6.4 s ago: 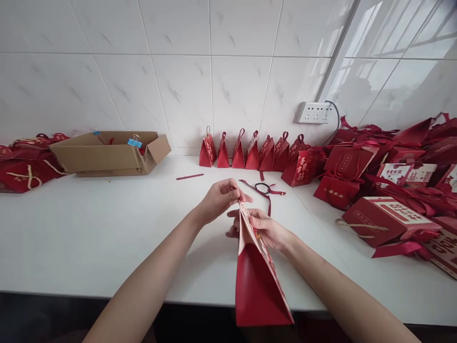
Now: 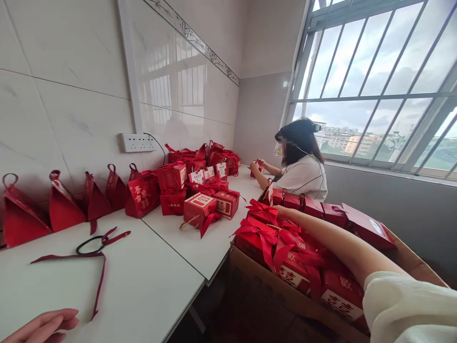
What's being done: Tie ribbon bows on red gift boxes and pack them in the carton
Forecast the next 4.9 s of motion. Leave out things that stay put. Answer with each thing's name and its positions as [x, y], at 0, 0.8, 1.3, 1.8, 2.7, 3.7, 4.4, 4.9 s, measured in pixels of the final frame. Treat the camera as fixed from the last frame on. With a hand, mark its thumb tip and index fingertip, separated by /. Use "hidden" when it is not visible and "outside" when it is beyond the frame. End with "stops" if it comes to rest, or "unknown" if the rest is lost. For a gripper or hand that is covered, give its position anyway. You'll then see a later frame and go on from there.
red gift box with bow and gold rope handles: [200, 211] [198, 216] [122, 251] outside outside outside outside outside
right hand: [264, 194]/[261, 192] [190, 215]/[197, 205] [109, 223]/[126, 242] [23, 279]/[8, 307] [75, 252]/[75, 261] [10, 295]/[41, 274] outside/[32, 317] outside/[30, 341]

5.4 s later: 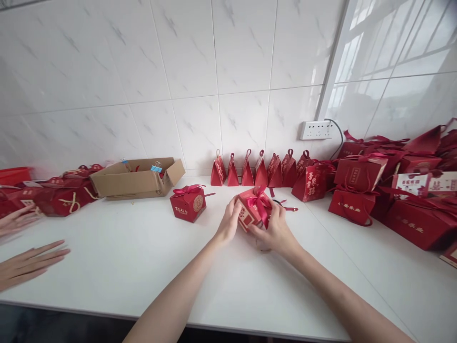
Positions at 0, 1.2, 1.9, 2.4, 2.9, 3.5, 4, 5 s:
red gift box with bow and gold rope handles: [253, 211] [329, 209] stops
red ribbon-tied gift box with round gold emblem: [189, 204] [254, 221] [246, 212] [248, 215] [248, 215] [260, 222] [256, 222] [247, 221]
left hand: [240, 202]/[242, 197] [246, 225]/[235, 191] [235, 204]/[234, 190] [243, 211]/[232, 202] [240, 208]/[236, 207] [223, 193]/[224, 202] [237, 201]/[232, 216] [188, 186]/[194, 198]
right hand: [249, 226]/[265, 199] [275, 201]/[258, 206] [268, 206]/[261, 210] [269, 204]/[267, 212] [269, 205]/[269, 215] [284, 198]/[282, 205] [283, 199]/[283, 207] [326, 192]/[331, 199]

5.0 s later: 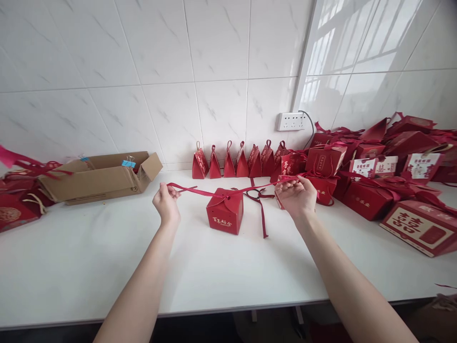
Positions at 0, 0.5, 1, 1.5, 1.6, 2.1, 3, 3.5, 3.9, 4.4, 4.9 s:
red ribbon-tied gift box with round gold emblem: [226, 212] [228, 208] [231, 212] [229, 219] [229, 219] [228, 220] [236, 229] [222, 223] [232, 226] stops
left hand: [163, 181]/[171, 192] [169, 187]/[171, 194] [219, 197]/[221, 196] [220, 201]/[209, 213] [219, 202]/[209, 211] [217, 202]/[209, 209] [221, 208]/[215, 214] unknown
right hand: [296, 178]/[300, 184] [304, 178]/[309, 190] [241, 202]/[245, 205] [248, 192]/[247, 213] [245, 195]/[248, 213] [253, 206]/[261, 228] unknown

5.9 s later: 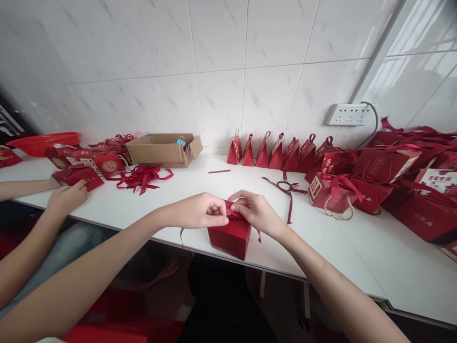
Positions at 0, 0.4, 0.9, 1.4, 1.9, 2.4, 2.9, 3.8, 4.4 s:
red ribbon-tied gift box with round gold emblem: [230, 232] [222, 234] [219, 236] [216, 234] [216, 235] [219, 240] [221, 242] [223, 238] [225, 238]
left hand: [228, 221]/[222, 226] [219, 199]/[222, 203] [226, 199]/[222, 198] [215, 216]/[220, 214] [218, 206]/[218, 211] [217, 207]/[217, 211] [219, 207]/[218, 213] [228, 215]/[222, 212] [225, 207]/[222, 215]
right hand: [233, 206]/[230, 202] [224, 209]/[220, 216] [219, 211]/[218, 220] [217, 211]/[214, 217] [223, 209]/[220, 214] [222, 210]/[221, 217] [225, 209]/[224, 216] [229, 215]/[227, 212] [231, 220]/[230, 219]

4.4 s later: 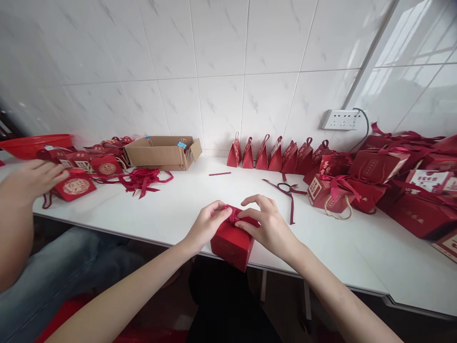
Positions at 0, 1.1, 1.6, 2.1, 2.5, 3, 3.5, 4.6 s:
red ribbon-tied gift box with round gold emblem: [233, 239] [233, 237] [237, 241] [242, 247] [241, 247] [241, 254] [244, 256] [258, 253]
left hand: [233, 208]/[229, 216] [220, 218]/[220, 224] [224, 219]/[224, 224] [228, 223]/[227, 228] [226, 222]/[226, 227] [227, 221]/[226, 228] [229, 223]/[227, 230] [258, 224]/[255, 223]
right hand: [238, 221]/[237, 220] [262, 237]/[252, 241] [239, 204]/[239, 210] [228, 209]/[230, 215] [245, 218]/[247, 210] [254, 258]/[252, 260] [247, 276]/[245, 283] [264, 276]/[279, 218]

